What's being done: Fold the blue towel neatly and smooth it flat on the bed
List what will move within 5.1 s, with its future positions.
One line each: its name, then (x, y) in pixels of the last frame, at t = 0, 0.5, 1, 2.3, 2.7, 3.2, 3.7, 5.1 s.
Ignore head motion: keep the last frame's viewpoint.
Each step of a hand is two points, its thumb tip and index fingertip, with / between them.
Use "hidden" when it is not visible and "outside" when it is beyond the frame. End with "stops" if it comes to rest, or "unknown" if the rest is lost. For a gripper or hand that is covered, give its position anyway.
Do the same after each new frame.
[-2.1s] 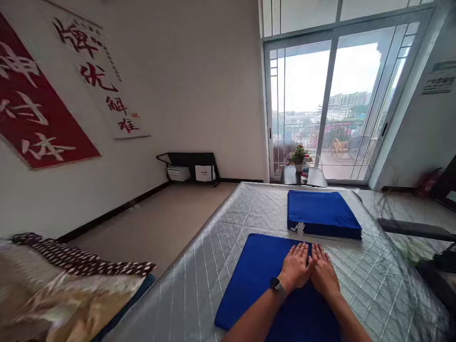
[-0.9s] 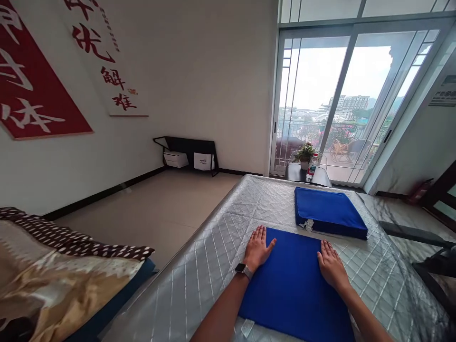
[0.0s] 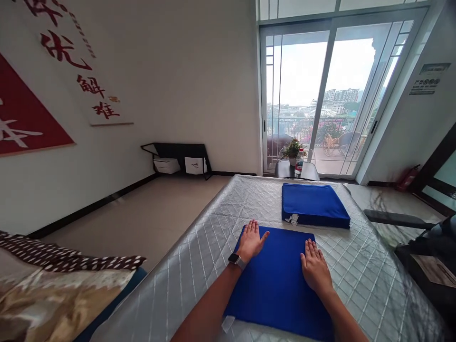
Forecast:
left hand: (269, 233)/(259, 223) (296, 253)/(292, 238) (261, 243)/(256, 229) (312, 246)/(310, 236) (285, 242)/(279, 229) (259, 235)/(253, 224) (258, 234)/(254, 224) (307, 260)/(307, 244)
right hand: (303, 256)/(307, 243) (303, 257)/(307, 244) (304, 257)/(308, 244) (306, 252)/(304, 237) (303, 247)/(306, 235) (304, 247)/(306, 235) (304, 247)/(306, 235) (305, 257)/(305, 243)

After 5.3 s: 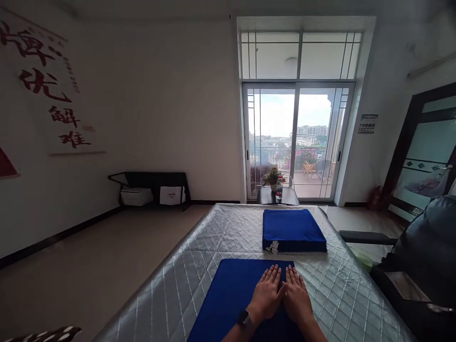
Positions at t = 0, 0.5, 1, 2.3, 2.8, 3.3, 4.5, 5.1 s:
right hand: (287, 287)/(286, 270) (285, 284)/(287, 269) (285, 285)/(287, 270) (283, 276)/(286, 262) (284, 277)/(286, 262) (283, 276)/(286, 262) (282, 286)/(287, 271) (287, 289)/(286, 272)

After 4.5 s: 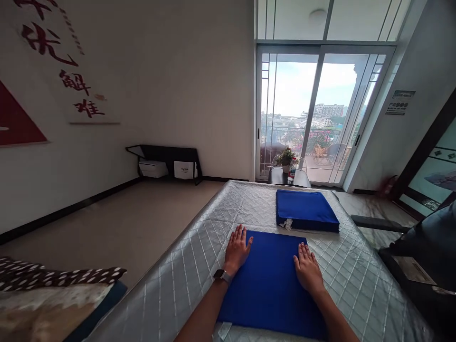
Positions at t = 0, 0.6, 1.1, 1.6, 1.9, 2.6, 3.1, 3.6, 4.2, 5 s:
left hand: (252, 238)/(246, 228) (300, 258)/(299, 245) (254, 251)/(251, 238) (249, 249)/(244, 237) (249, 249)/(243, 236) (293, 269)/(290, 251) (269, 264)/(264, 247) (253, 260)/(246, 244) (249, 259)/(243, 244) (284, 280)/(279, 260)
right hand: (296, 258)/(300, 246) (300, 262)/(299, 247) (297, 259)/(300, 246) (297, 259)/(300, 246) (298, 262)/(301, 249) (299, 269)/(302, 254) (299, 268)/(302, 254) (299, 268)/(302, 254) (299, 278)/(302, 262) (299, 279)/(302, 263)

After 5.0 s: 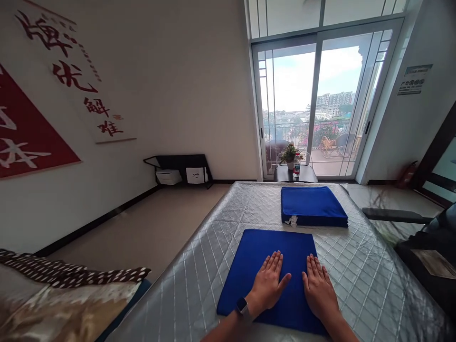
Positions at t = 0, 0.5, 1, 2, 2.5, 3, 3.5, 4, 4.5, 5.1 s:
left hand: (288, 277)/(283, 257) (254, 274)/(247, 254) (253, 274)/(249, 253) (246, 298)/(240, 270) (258, 304)/(252, 273) (296, 336)/(293, 293) (242, 305)/(232, 278) (245, 308)/(233, 279) (296, 294)/(289, 263) (259, 265)/(251, 247)
right hand: (305, 276)/(308, 259) (305, 275)/(308, 259) (306, 297)/(309, 276) (307, 299)/(309, 277) (304, 316)/(309, 292) (305, 322)/(308, 298) (306, 323)/(310, 298) (303, 286)/(307, 267) (305, 277)/(308, 261) (305, 276)/(308, 260)

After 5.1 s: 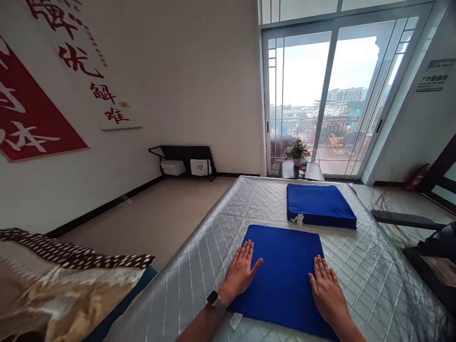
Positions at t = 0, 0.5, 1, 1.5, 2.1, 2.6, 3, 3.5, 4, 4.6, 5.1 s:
left hand: (264, 262)/(256, 243) (259, 261)/(250, 243) (259, 261)/(251, 243) (293, 266)/(287, 247) (305, 246)/(299, 234) (262, 237)/(259, 225) (263, 237)/(255, 226) (262, 237)/(257, 225) (297, 245)/(292, 232) (276, 250)/(271, 236) (260, 245)/(257, 233)
right hand: (311, 277)/(314, 260) (311, 264)/(313, 250) (307, 246)/(311, 235) (308, 246)/(311, 234) (309, 247)/(311, 235) (309, 247)/(311, 235) (309, 246)/(312, 235) (309, 258)/(312, 244) stops

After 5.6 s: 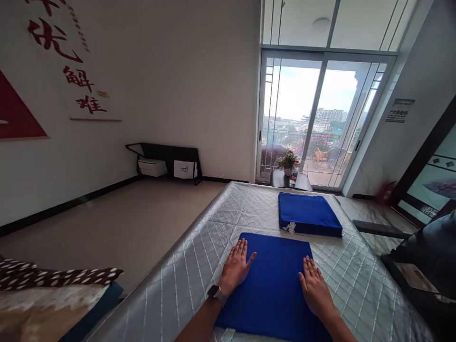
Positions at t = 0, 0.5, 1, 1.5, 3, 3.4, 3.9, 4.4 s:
left hand: (254, 256)/(249, 242) (294, 283)/(291, 261) (267, 276)/(262, 255) (254, 273)/(246, 253) (247, 294)/(243, 268) (244, 295)/(241, 268) outside/(305, 299) (249, 312)/(243, 282)
right hand: (301, 275)/(304, 259) (303, 278)/(303, 262) (302, 277)/(304, 262) (303, 279)/(306, 263) (305, 298)/(307, 278) (303, 317)/(306, 294) (303, 327)/(304, 304) (303, 328)/(304, 304)

